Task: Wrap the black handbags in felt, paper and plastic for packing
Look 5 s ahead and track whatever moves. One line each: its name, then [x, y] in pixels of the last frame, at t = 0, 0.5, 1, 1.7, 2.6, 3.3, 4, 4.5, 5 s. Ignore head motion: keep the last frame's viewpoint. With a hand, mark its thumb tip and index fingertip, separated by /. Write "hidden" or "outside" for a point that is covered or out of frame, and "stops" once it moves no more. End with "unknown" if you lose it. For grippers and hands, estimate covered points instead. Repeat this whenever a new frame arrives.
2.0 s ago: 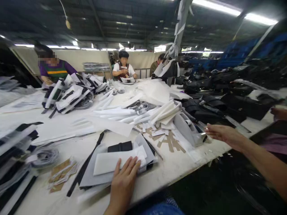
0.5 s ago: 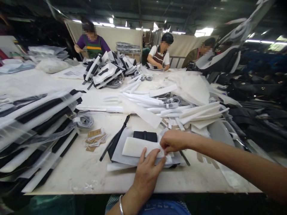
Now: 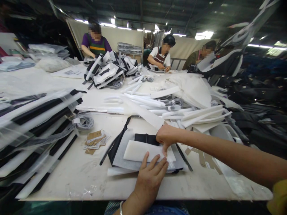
black handbag wrapped in felt and white padding: [147, 152] [147, 152] [147, 152] [146, 153] [145, 153] [149, 150] [146, 146] [146, 144] [148, 137]
translucent white paper strip: hidden hidden hidden hidden hidden hidden [216, 183] [175, 173] hidden
left hand: [166, 171]/[169, 164] [166, 173]/[170, 165] [167, 172]/[171, 165] [149, 173]/[156, 161] [131, 165]/[142, 157] [130, 167]/[139, 155] [131, 164]/[135, 150] [129, 162]/[132, 148] [128, 158]/[131, 144]
right hand: [164, 155]/[165, 145] [157, 135]/[159, 133] [163, 153]/[152, 133] [166, 172]/[159, 157] [159, 191]/[156, 187] [188, 171]/[180, 166] [224, 175]/[215, 170] [173, 179]/[177, 161] [143, 148]/[140, 140]

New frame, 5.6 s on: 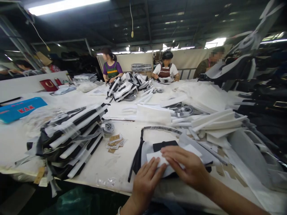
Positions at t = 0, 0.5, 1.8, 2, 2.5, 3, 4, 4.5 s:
black handbag wrapped in felt and white padding: [173, 158] [172, 165] [174, 166] stops
translucent white paper strip: hidden [154, 151] [155, 158] [154, 156] [156, 149] [154, 146] [169, 183] [169, 178]
left hand: [158, 173]/[165, 165] [173, 182]/[178, 173] [174, 183]/[180, 174] [174, 182]/[179, 173] [174, 183]/[179, 174] [172, 184]/[179, 175] [165, 192]/[169, 186] [164, 190]/[164, 174]
right hand: [167, 159]/[160, 156] [149, 134]/[151, 132] [149, 147]/[151, 149] [145, 144]/[152, 146] [152, 134]/[153, 133] [148, 127]/[147, 129] [172, 182]/[161, 177] [174, 189]/[164, 184]

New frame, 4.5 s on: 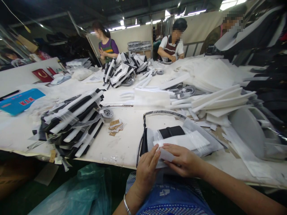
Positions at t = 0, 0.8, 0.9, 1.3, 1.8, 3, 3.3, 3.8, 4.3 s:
translucent white paper strip: [164, 154] [163, 162] [163, 163] [166, 172] [168, 181] [167, 181] [169, 190] [165, 175] [169, 191]
left hand: [160, 163]/[159, 151] [158, 162]/[166, 155] [160, 163]/[166, 156] [159, 160]/[166, 153] [159, 160]/[167, 152] [162, 169]/[167, 157] [160, 163]/[167, 159] stops
right hand: [169, 163]/[159, 159] [169, 182]/[161, 179] [164, 181]/[158, 178] [171, 197]/[165, 194] outside/[175, 209] [169, 163]/[166, 161] [182, 178]/[172, 174] [175, 198]/[164, 190] [175, 193]/[165, 188]

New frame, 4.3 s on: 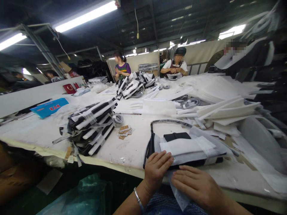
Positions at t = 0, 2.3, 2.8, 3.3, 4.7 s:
black handbag wrapped in felt and white padding: [185, 148] [178, 148] stops
translucent white paper strip: [176, 188] [168, 155] hidden hidden [164, 152]
left hand: [168, 165]/[174, 160] [166, 167]/[168, 156] unknown

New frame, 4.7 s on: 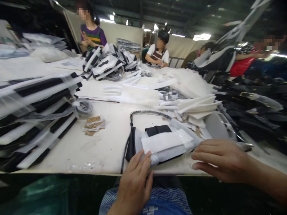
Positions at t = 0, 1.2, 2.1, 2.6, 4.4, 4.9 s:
translucent white paper strip: [148, 152] [142, 150] [143, 147] [143, 147] [143, 147] [145, 149]
right hand: [189, 163]/[187, 160] [149, 150]/[151, 145] [148, 150]/[149, 140] [148, 139]/[149, 137] [149, 150]/[137, 127] [142, 137]/[135, 131]

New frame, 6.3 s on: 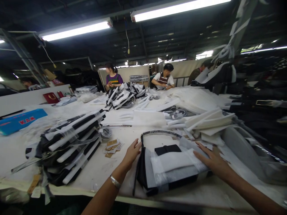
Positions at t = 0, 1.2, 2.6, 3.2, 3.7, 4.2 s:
black handbag wrapped in felt and white padding: [174, 166] [154, 174] [165, 169] [164, 160] [169, 154] [169, 154]
translucent white paper strip: [160, 173] [134, 180] [144, 172] [146, 169] [147, 163] hidden
left hand: [142, 141]/[140, 139] [141, 127]/[146, 138] [144, 138]/[151, 141] [128, 127]/[128, 129] [145, 132]/[146, 133] [146, 133]/[147, 134]
right hand: [195, 150]/[196, 143] [159, 128]/[151, 125] [184, 111]/[173, 109] [161, 159]/[156, 146] [199, 114]/[194, 114] [175, 108]/[176, 105]

